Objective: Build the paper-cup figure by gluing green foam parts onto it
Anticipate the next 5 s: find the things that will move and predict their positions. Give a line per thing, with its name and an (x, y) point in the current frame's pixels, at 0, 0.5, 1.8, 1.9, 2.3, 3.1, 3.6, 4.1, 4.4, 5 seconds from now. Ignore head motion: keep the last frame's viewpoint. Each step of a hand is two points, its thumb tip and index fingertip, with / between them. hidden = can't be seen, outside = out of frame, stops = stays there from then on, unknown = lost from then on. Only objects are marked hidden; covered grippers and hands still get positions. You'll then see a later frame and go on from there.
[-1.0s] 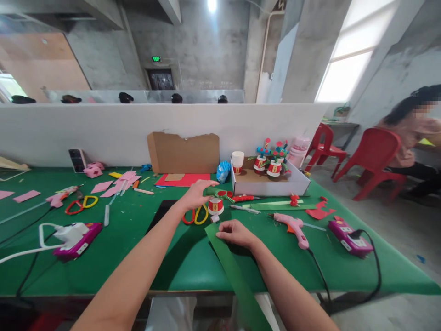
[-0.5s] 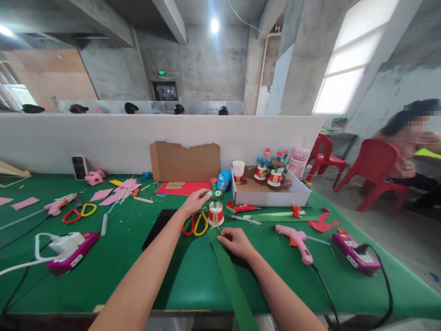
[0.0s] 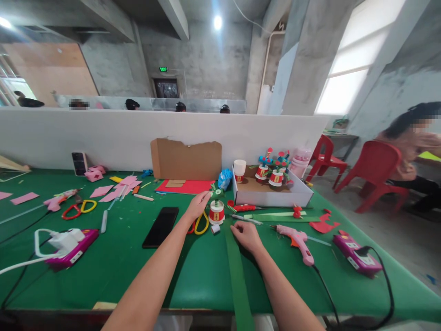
left hand: (211, 193)/(215, 194) (210, 193)/(214, 192) (206, 204)/(215, 201) (207, 204)/(215, 201) (208, 204)/(216, 202) (208, 204)/(215, 203) (207, 204)/(215, 202) (204, 202)/(208, 202) (200, 199)/(202, 199) (201, 194)/(202, 197)
right hand: (231, 226)/(235, 236) (226, 205)/(231, 200) (216, 199)/(223, 187) (216, 199)/(222, 187) (216, 200)/(221, 189) (217, 201)/(220, 191) (218, 200)/(223, 190) (225, 195)/(229, 188) (227, 196)/(231, 196) (224, 198)/(225, 198)

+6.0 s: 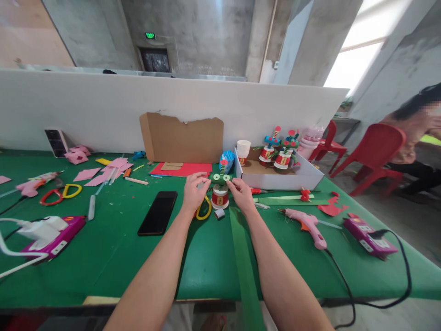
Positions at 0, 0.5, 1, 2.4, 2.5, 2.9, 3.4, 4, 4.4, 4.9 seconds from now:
right hand: (227, 181)/(230, 190) (231, 178)/(229, 179) (234, 177)/(231, 178) (242, 173)/(235, 177) (243, 172)/(236, 176) (246, 171)/(238, 176) (235, 177)/(233, 179) (229, 181)/(227, 184) (229, 181)/(226, 184) (228, 181)/(227, 180)

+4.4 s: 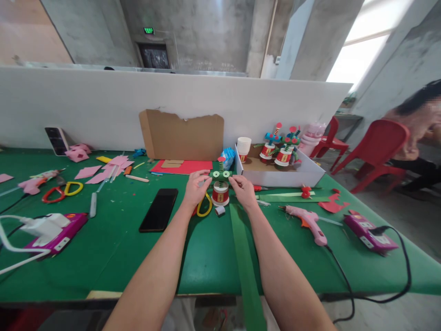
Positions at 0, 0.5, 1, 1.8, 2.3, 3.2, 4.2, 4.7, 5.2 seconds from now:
left hand: (210, 178)/(212, 180) (209, 177)/(210, 178) (203, 174)/(206, 176) (191, 170)/(192, 166) (222, 210)/(229, 211) (221, 211)/(223, 205) (220, 211)/(224, 203) (226, 213)/(229, 206) (226, 213)/(230, 205)
right hand: (229, 178)/(227, 181) (228, 178)/(228, 177) (247, 169)/(237, 175) (283, 168)/(265, 179) (246, 187)/(240, 201) (229, 205)/(228, 216) (244, 195)/(238, 201) (226, 206)/(227, 209) (227, 207)/(227, 208)

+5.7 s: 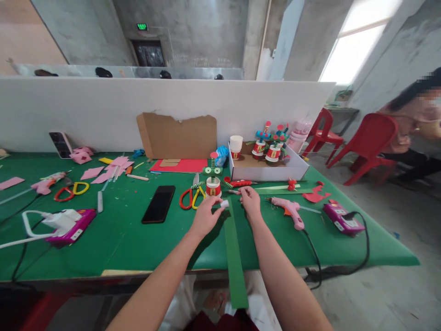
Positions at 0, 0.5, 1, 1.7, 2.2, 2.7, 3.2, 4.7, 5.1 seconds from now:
long green strip: (233, 246) (233, 246) (233, 246) (229, 247) (232, 245) (232, 243) (232, 242) (230, 236) (221, 236)
small white block: (225, 203) (230, 214) (230, 214) (231, 215) (227, 209) (176, 218) (180, 219) hidden (172, 227)
left hand: (222, 206)/(223, 204) (229, 217)/(228, 214) (229, 216)/(228, 214) (226, 215)/(227, 216) (218, 213)/(223, 212) (171, 222)/(175, 220) (214, 260)/(227, 240) (183, 229)/(190, 228) (173, 224)/(177, 223)
right hand: (239, 186)/(237, 191) (234, 191)/(232, 194) (234, 209)/(226, 204) (235, 211)/(227, 207) (238, 201)/(231, 197) (237, 203)/(229, 198) (236, 202)/(229, 199) (207, 254)/(215, 227) (208, 257)/(205, 235)

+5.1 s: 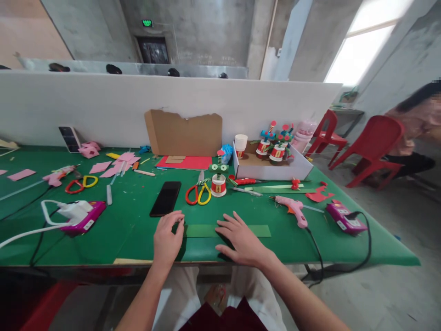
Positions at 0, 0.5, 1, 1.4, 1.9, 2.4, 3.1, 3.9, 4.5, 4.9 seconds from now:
small white block: (181, 221) (183, 221) (185, 221) (184, 192) (191, 172) (187, 176) stops
left hand: (181, 218)/(185, 217) (186, 220)/(189, 217) (187, 220)/(191, 218) (188, 193)/(192, 190) (190, 174)/(194, 171) (198, 237)/(206, 234) (201, 231)/(205, 234) (193, 232)/(197, 234) (207, 237)/(210, 237) (209, 233)/(208, 238)
right hand: (215, 250)/(211, 229) (203, 259)/(206, 224) (201, 255)/(206, 222) (203, 253)/(206, 223) (204, 252)/(206, 223) (221, 237)/(215, 225) (219, 235)/(216, 226) (240, 236)/(235, 236) (225, 241)/(222, 237) (229, 232)/(229, 237)

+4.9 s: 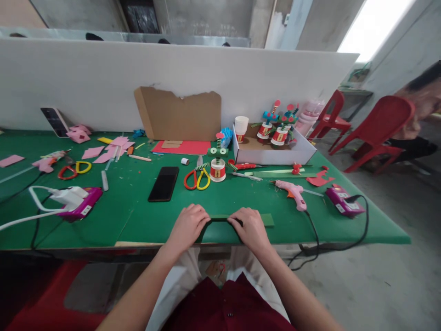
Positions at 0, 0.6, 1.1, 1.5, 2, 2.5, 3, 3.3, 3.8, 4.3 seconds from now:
long green strip: (226, 219) (225, 217) (225, 217) (225, 216) (221, 199) stops
left hand: (209, 217)/(208, 222) (209, 215)/(205, 220) (208, 214)/(205, 220) (208, 213)/(205, 218) (206, 197)/(205, 200) (208, 199)/(205, 203) (208, 198)/(205, 202) (208, 198)/(205, 202) (217, 206)/(224, 203) (217, 206)/(222, 205)
right hand: (229, 216)/(228, 221) (228, 215)/(232, 217) (229, 214)/(232, 217) (229, 214)/(232, 217) (223, 197)/(225, 199) (222, 197)/(226, 200) (223, 196)/(227, 199) (222, 197)/(227, 198) (222, 196)/(226, 198) (243, 193)/(245, 197)

